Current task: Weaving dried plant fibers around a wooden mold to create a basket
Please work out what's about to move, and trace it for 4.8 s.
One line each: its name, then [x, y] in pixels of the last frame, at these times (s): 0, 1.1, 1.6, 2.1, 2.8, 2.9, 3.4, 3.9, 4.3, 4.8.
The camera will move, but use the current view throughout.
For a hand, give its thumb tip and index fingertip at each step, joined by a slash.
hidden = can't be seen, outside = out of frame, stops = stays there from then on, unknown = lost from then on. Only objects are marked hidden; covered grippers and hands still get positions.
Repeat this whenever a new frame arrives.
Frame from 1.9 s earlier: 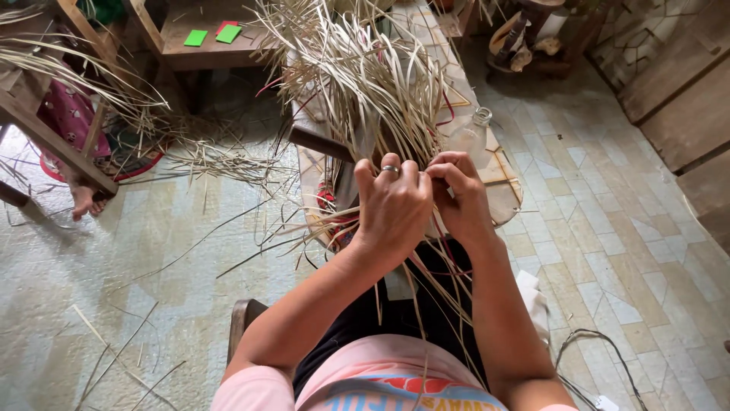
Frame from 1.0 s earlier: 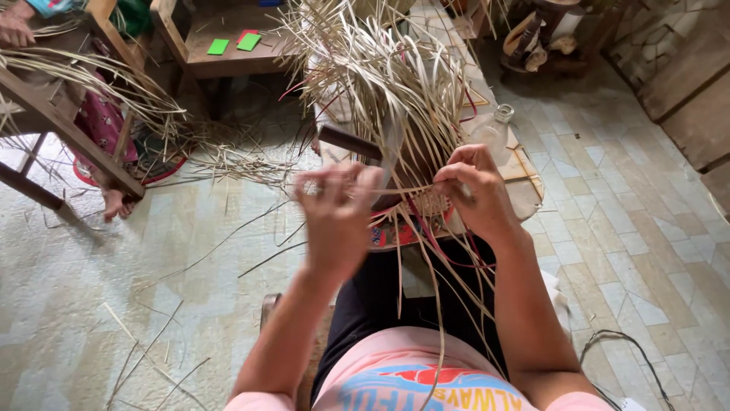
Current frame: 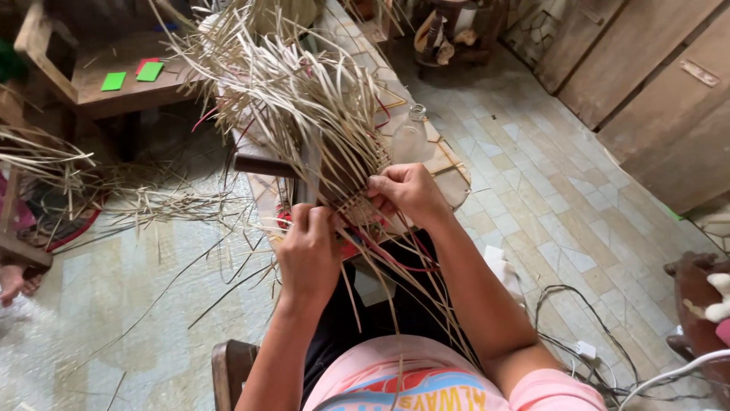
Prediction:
pale dried fiber weaving strand: [351, 201] [349, 202] [351, 201] [348, 203] [350, 203] [348, 201] [319, 208] [324, 209] [318, 210] [316, 214]
left hand: [333, 219]/[329, 220] [330, 228]/[326, 225] [331, 227]/[330, 223] [329, 226]/[328, 224] [330, 227]/[331, 223] [329, 227]/[329, 218] [327, 237]/[327, 228] [330, 228]/[333, 222] stops
right hand: [369, 179]/[371, 194] [373, 207]/[372, 187] [366, 218]/[369, 181] [362, 221]/[369, 183] [340, 231]/[331, 230] [340, 226]/[329, 227] [350, 207]/[339, 207] [344, 215]/[336, 208] [338, 213]/[333, 216] [333, 214]/[335, 215]

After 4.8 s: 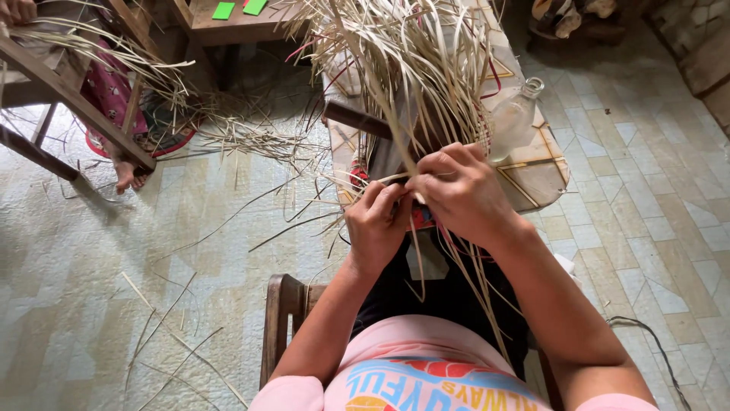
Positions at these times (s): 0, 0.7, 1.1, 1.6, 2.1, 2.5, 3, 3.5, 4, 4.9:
pale dried fiber weaving strand: [396, 178] [423, 172] [424, 167] [426, 166] [415, 179] [428, 177] [416, 183] [388, 183] [386, 181] [428, 173]
left hand: [410, 192]/[407, 189] [411, 193]/[406, 190] [409, 188]/[405, 189] [410, 183]/[388, 158] [395, 186]/[396, 185] [402, 198]/[398, 189] [394, 203]/[390, 199] [387, 195]/[384, 194] [371, 193]/[371, 198] [395, 191]/[392, 184]
right hand: [414, 182]/[415, 184] [416, 232]/[422, 238] [417, 225]/[417, 228] [463, 173]/[465, 162] [436, 173]/[433, 171] [475, 174]/[478, 165] [436, 183]/[438, 176] [387, 186]/[382, 163] [387, 185]/[388, 165] [475, 174]/[484, 169]

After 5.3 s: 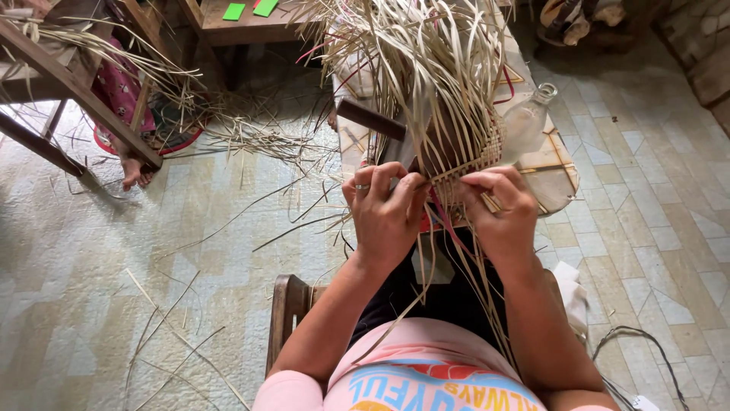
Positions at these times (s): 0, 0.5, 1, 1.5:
pale dried fiber weaving strand: [445, 175] [452, 175] [444, 176] [421, 181]
left hand: [424, 187]/[420, 181] [431, 191]/[428, 186] [413, 190]/[414, 189] [408, 189]/[400, 167]
right hand: [461, 185]/[467, 179] [488, 174]/[495, 169] [477, 159]/[490, 147] [437, 168]/[434, 156]

